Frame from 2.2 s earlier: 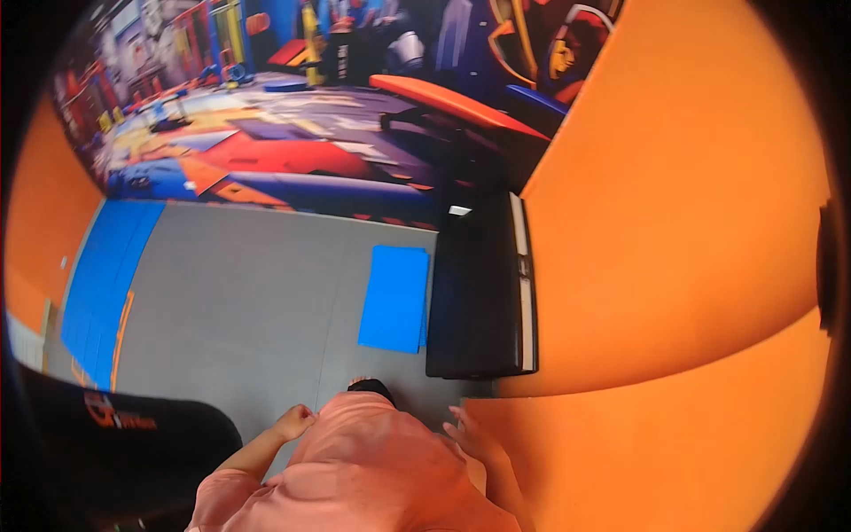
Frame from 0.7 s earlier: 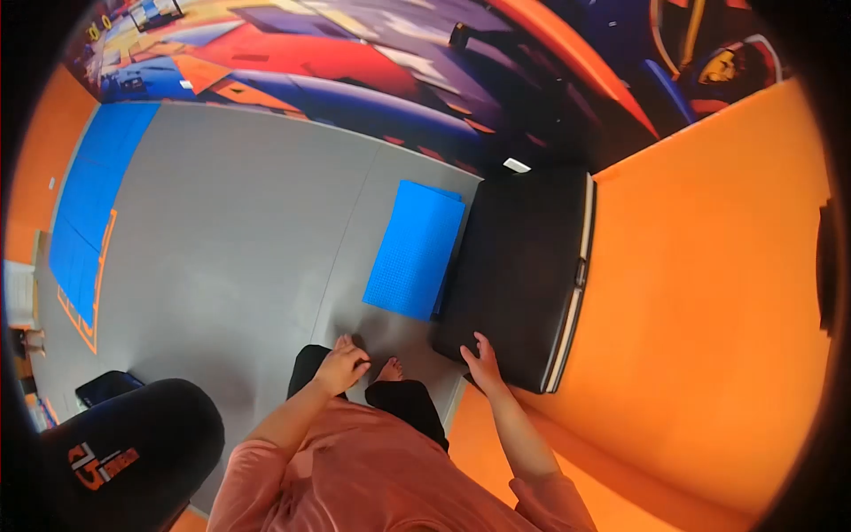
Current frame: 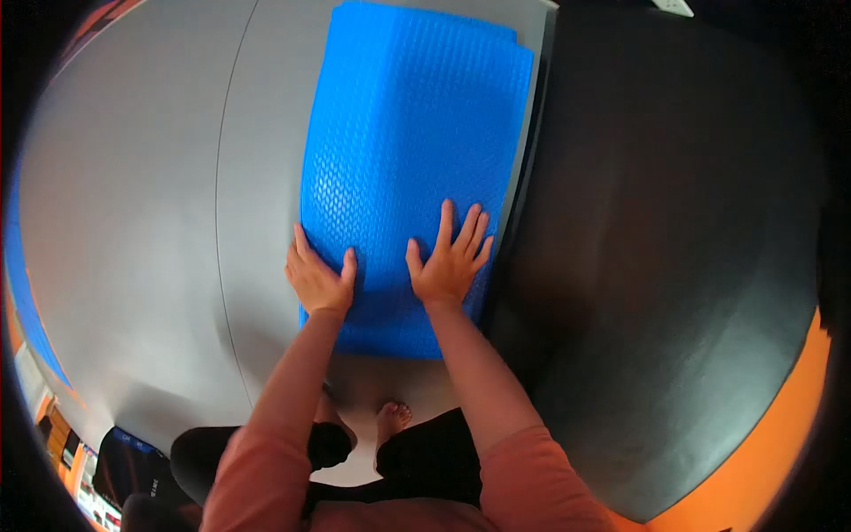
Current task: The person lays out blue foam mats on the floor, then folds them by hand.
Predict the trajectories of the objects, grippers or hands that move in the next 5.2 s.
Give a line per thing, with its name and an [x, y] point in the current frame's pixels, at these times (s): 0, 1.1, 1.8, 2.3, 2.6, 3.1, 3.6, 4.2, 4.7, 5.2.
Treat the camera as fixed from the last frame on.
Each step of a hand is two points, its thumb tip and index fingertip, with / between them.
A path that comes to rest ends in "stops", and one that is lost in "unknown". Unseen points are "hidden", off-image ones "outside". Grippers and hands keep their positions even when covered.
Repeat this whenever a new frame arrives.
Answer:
left hand: [350, 248]/[294, 224] [348, 265]/[298, 233] [338, 271]/[290, 240] [345, 261]/[293, 240] stops
right hand: [415, 240]/[451, 202] [405, 244]/[443, 209] [409, 251]/[440, 221] [412, 242]/[446, 215] [411, 241]/[446, 214] [413, 243]/[449, 215] [412, 243]/[447, 215] [413, 242]/[447, 214] [411, 243]/[444, 215] [416, 245]/[453, 212]

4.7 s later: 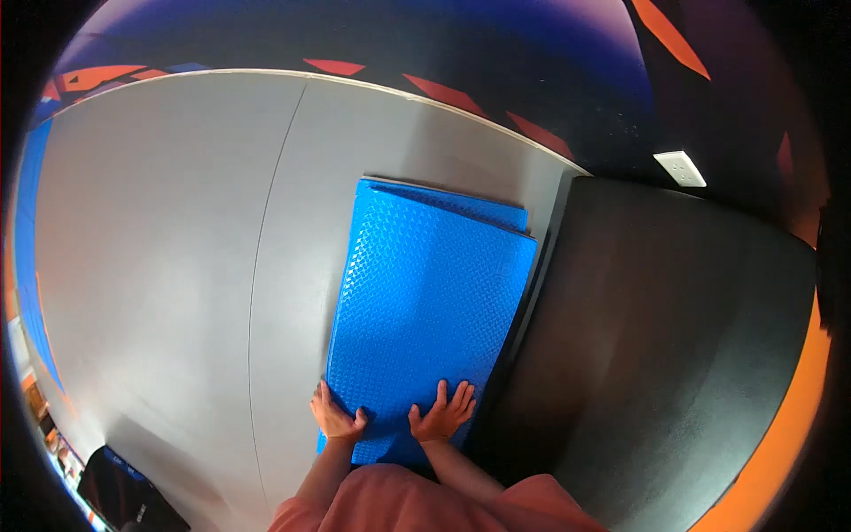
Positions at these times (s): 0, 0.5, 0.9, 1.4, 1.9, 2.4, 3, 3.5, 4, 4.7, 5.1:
blue folding foam mat: [423, 319] [423, 319] [411, 355] [418, 435] [393, 444] [399, 449] [400, 454] [390, 516] outside outside outside
left hand: [362, 406]/[321, 382] [362, 406]/[325, 384] [339, 414]/[321, 388] outside/[361, 511] outside/[338, 513] outside/[349, 524] outside outside outside outside outside
right hand: [415, 404]/[443, 382] [419, 408]/[450, 389] [394, 524]/[408, 507] [417, 530]/[418, 518] outside/[420, 525] outside/[423, 526] outside/[421, 521] outside outside outside outside

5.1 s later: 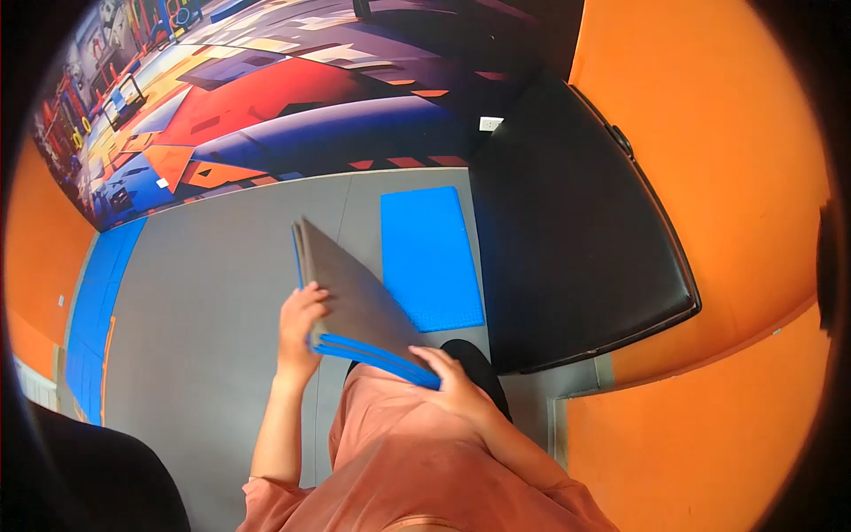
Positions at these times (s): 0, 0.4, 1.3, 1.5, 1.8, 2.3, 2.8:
blue folding foam mat: [356, 306] [325, 288] [296, 256] [304, 255] [323, 257] [286, 269] [283, 269]
left hand: [324, 322]/[325, 312] [217, 289]/[193, 267] [170, 233]/[174, 221] [236, 290]/[242, 277] [296, 341]/[276, 325] [270, 365]/[272, 343] [260, 358]/[289, 338]
right hand: [412, 389]/[415, 347] [486, 339]/[493, 282] [420, 360]/[407, 339] [411, 380]/[393, 357] [402, 384]/[388, 370] [402, 386]/[390, 367] [389, 411]/[374, 386]

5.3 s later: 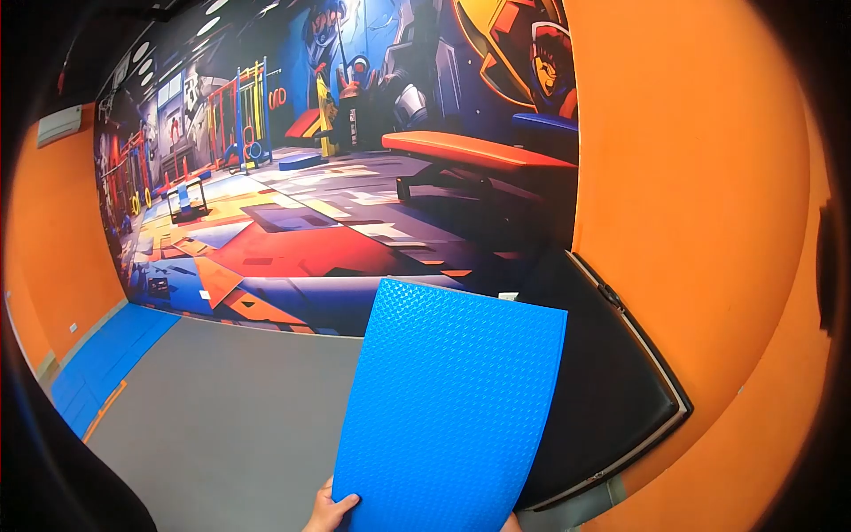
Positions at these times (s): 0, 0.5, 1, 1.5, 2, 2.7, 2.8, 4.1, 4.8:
blue folding foam mat: [448, 406] [448, 407] [424, 419] [405, 405] [431, 395] [445, 391] [444, 392] [442, 392] [343, 236]
left hand: [356, 494]/[350, 478] [357, 494]/[351, 476] [345, 493]/[343, 482] [315, 487]/[321, 476] [361, 438]/[362, 437] [414, 413]/[410, 421] [413, 412]/[410, 419] [413, 411]/[407, 416] [305, 254]/[301, 272]

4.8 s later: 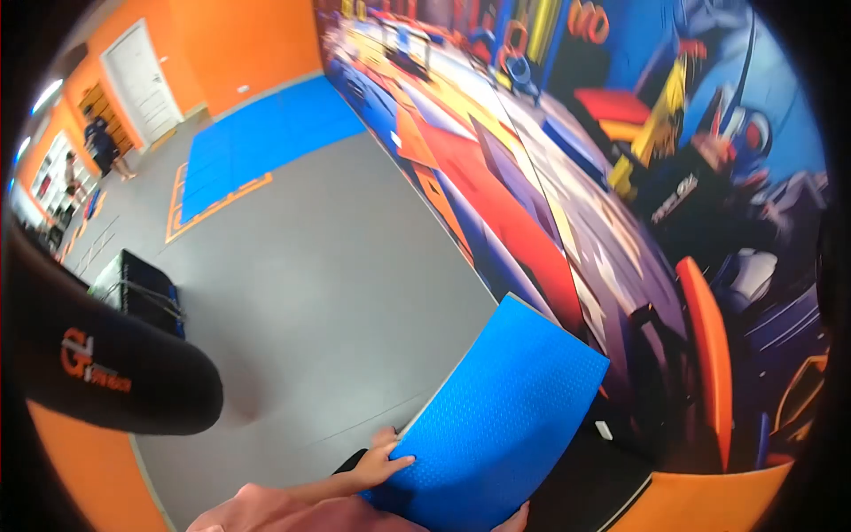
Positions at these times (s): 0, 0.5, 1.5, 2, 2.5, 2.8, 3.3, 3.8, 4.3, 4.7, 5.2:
blue folding foam mat: [489, 419] [325, 462] [212, 285] [215, 179] [198, 196] [195, 154] [212, 145] [218, 114] [205, 86] [208, 102] [221, 122]
left hand: [414, 461]/[411, 445] [267, 504]/[272, 488] [158, 332]/[164, 324] [162, 235]/[173, 235] [165, 248]/[180, 251] [163, 195]/[176, 201] [180, 162]/[185, 169] [150, 148]/[154, 151] [106, 186]/[108, 181] [104, 219]/[106, 213] [100, 255]/[107, 258]
right hand: [529, 499]/[517, 489] [446, 498]/[422, 485] [288, 392]/[280, 387] [296, 236]/[283, 247] [232, 159]/[226, 172] [233, 141]/[238, 145] [255, 131]/[256, 129] [279, 92]/[281, 93] [342, 47]/[341, 49] [355, 45]/[354, 48] [380, 51]/[379, 55]

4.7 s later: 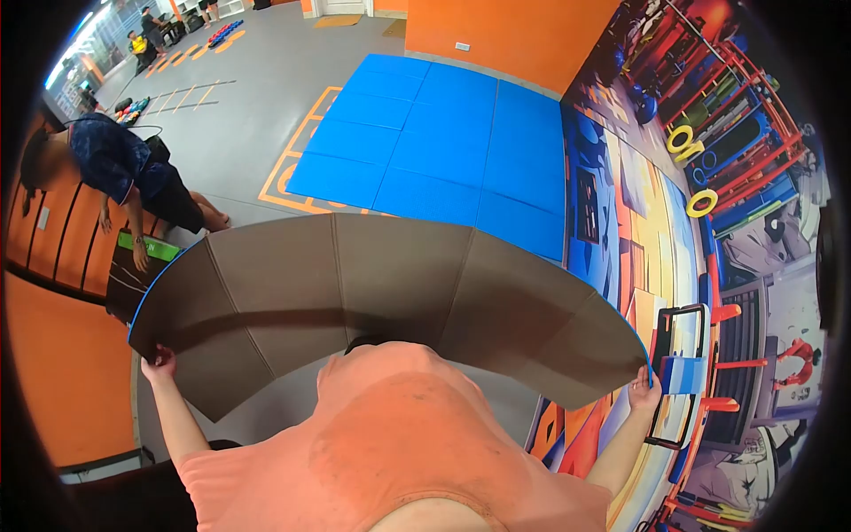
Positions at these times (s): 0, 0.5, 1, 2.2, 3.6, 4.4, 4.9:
blue folding foam mat: [386, 279] [393, 325] [460, 377] [400, 331] [407, 245] [356, 112] [389, 162]
left hand: [145, 350]/[148, 342] [154, 428]/[162, 416] [297, 338]/[316, 342] [276, 401]/[296, 389] [285, 222]/[285, 222] [242, 100]/[239, 99] [271, 223]/[277, 231]
right hand: [655, 371]/[650, 366] [656, 400]/[651, 396] [682, 396]/[681, 386] [547, 346]/[555, 335] [612, 301]/[629, 293] [548, 148]/[557, 144] [500, 205]/[519, 198]

